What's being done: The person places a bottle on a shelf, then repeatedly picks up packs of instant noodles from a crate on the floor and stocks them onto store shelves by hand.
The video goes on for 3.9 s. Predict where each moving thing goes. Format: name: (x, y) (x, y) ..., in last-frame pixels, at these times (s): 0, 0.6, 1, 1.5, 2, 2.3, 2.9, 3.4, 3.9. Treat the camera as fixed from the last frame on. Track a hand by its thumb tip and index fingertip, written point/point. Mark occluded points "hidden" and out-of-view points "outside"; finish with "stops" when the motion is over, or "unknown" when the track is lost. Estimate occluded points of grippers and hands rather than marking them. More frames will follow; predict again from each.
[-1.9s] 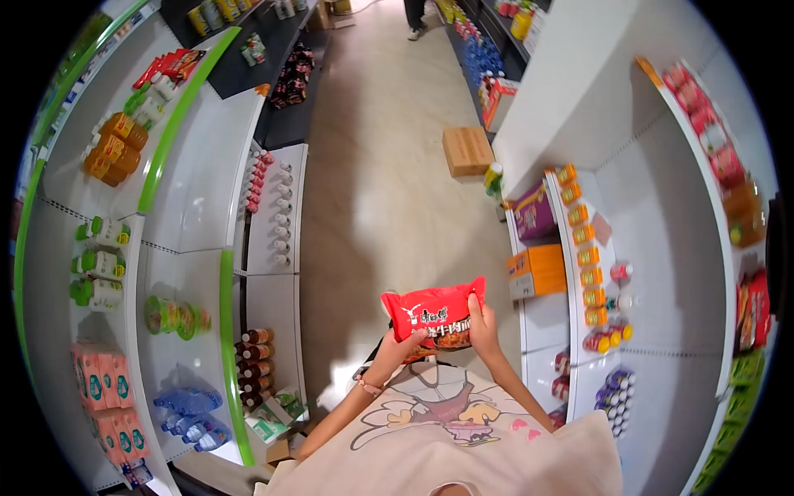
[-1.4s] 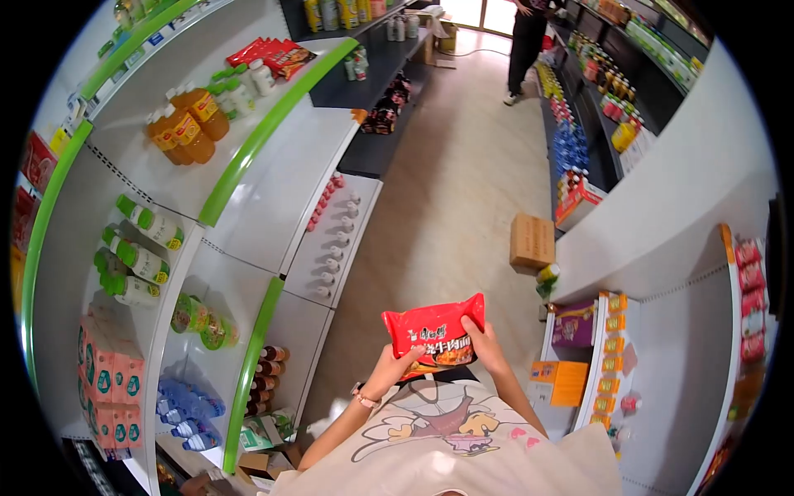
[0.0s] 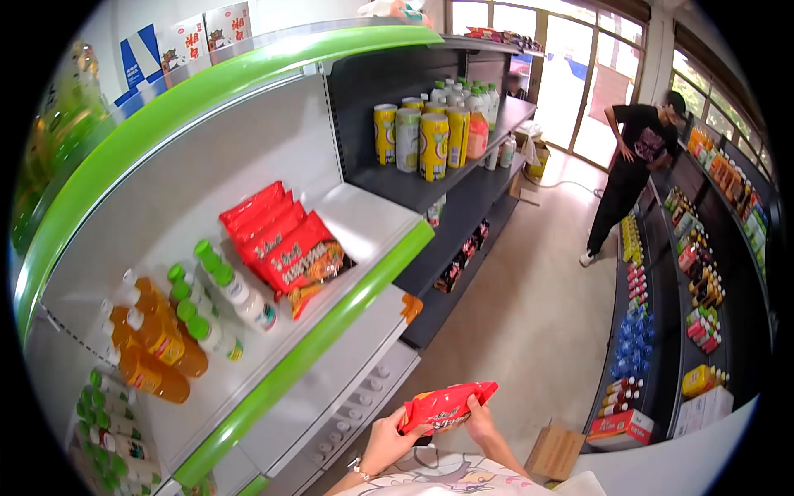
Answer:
red instant noodle pack: (447, 408) (433, 276) (356, 188) (309, 186) (309, 185) (309, 185) (309, 185) hidden hidden
left hand: (430, 426)/(419, 412) (421, 295)/(406, 283) (394, 228)/(354, 214) (434, 228)/(415, 214) (427, 275)/(406, 267) (387, 370)/(364, 364) outside outside unknown
right hand: (470, 393)/(463, 387) (447, 286)/(446, 275) (369, 173)/(362, 176) (322, 193)/(311, 185) (336, 165)/(342, 151) (325, 218)/(319, 213) outside unknown

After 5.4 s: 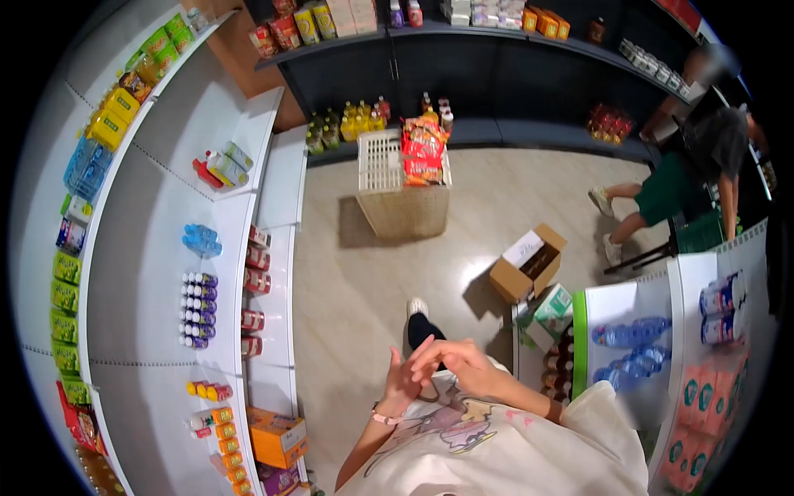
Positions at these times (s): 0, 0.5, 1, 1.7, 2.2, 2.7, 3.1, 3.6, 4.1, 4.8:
red instant noodle pack: (423, 170) (423, 170) (423, 170) (426, 166) (473, 209) (449, 412) (362, 487) outside outside outside
left hand: (389, 345)/(425, 340) (307, 182)/(272, 172) (449, 194)/(435, 182) (419, 173)/(416, 177) (465, 203)/(464, 206) (437, 387)/(433, 389) (386, 454)/(383, 452) outside outside outside
right hand: (440, 353)/(420, 363) (426, 247)/(429, 240) (437, 206)/(441, 207) (443, 175)/(446, 180) (483, 226)/(494, 239) (426, 388)/(448, 398) (344, 470)/(364, 472) outside outside outside

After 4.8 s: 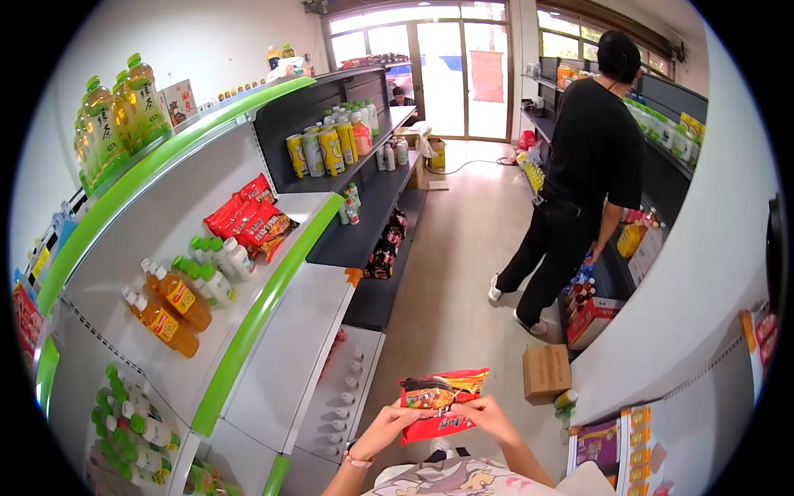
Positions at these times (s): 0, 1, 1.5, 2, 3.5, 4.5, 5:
red instant noodle pack: (442, 404) (367, 213) (327, 179) (280, 173) (268, 161) hidden hidden
left hand: (417, 415)/(431, 414) (363, 234)/(371, 236) (332, 204)/(327, 195) (321, 186)/(310, 180) (340, 257)/(333, 259) (336, 441)/(330, 426) outside
right hand: (456, 410)/(448, 412) (384, 225)/(382, 233) (343, 192)/(341, 197) (286, 170)/(284, 178) (277, 177)/(275, 175) (469, 432)/(482, 445) outside

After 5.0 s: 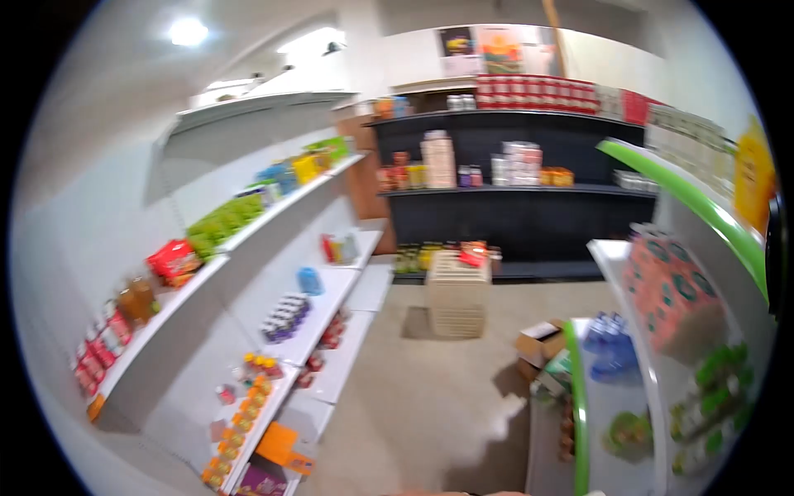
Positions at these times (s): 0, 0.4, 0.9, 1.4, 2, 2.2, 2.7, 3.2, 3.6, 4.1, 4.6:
red instant noodle pack: (471, 258) (471, 258) (471, 258) (471, 258) (471, 258) (471, 258) (471, 258) (471, 264) (477, 271) (477, 315) (439, 369)

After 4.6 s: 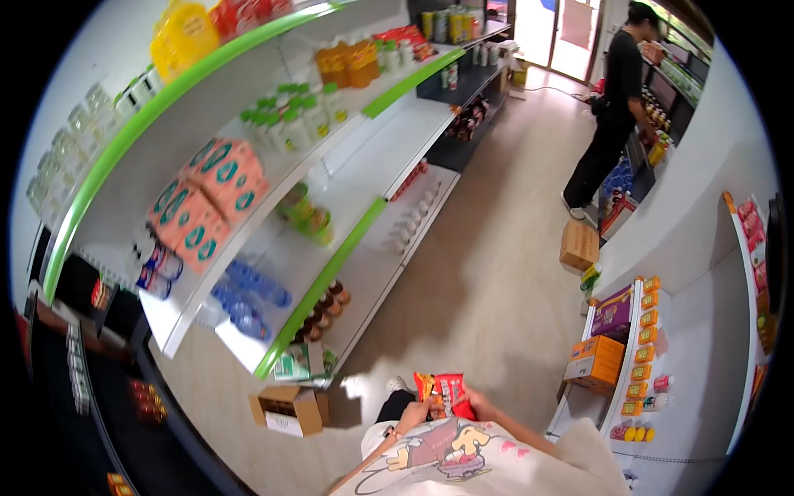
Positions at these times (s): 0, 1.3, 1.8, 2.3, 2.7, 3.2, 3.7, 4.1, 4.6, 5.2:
red instant noodle pack: (444, 394) (489, 220) (481, 131) (498, 126) (490, 77) (466, 48) (428, 36) (422, 36) stops
left hand: (431, 396)/(440, 407) (436, 196)/(440, 196) (483, 131)/(476, 112) (495, 125)/(489, 122) (488, 74)/(481, 74) (468, 47)/(460, 45) (459, 31)/(447, 23) (474, 44)/(462, 40) (480, 63)/(469, 64) (477, 81)/(471, 82)
right hand: (463, 381)/(452, 402) (508, 224)/(487, 215) (484, 136)/(486, 139) (506, 109)/(507, 111) (497, 85)/(504, 83) (473, 50)/(471, 51) (436, 37)/(431, 36) (429, 38)/(421, 35) (431, 35)/(426, 30) (490, 62)/(490, 66)

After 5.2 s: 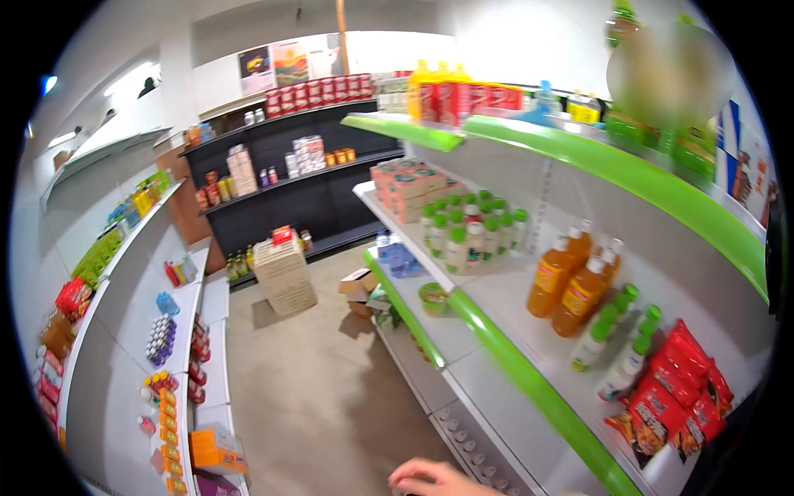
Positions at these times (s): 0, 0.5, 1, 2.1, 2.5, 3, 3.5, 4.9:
red instant noodle pack: (283, 234) (283, 234) (283, 234) (283, 234) (283, 234) (283, 234) (279, 235) (248, 281)
left hand: (476, 491)/(492, 487) (376, 423)/(398, 427) (288, 313)/(311, 316) (263, 255)/(271, 265) (268, 239)/(275, 244) (272, 242)/(273, 245) (275, 235)/(276, 241) (252, 268)/(251, 280)
right hand: (421, 470)/(415, 467) (320, 410)/(317, 412) (276, 342)/(275, 346) (255, 283)/(255, 288) (261, 275)/(262, 280) (294, 241)/(298, 244) (284, 237)/(286, 237) (246, 275)/(248, 284)

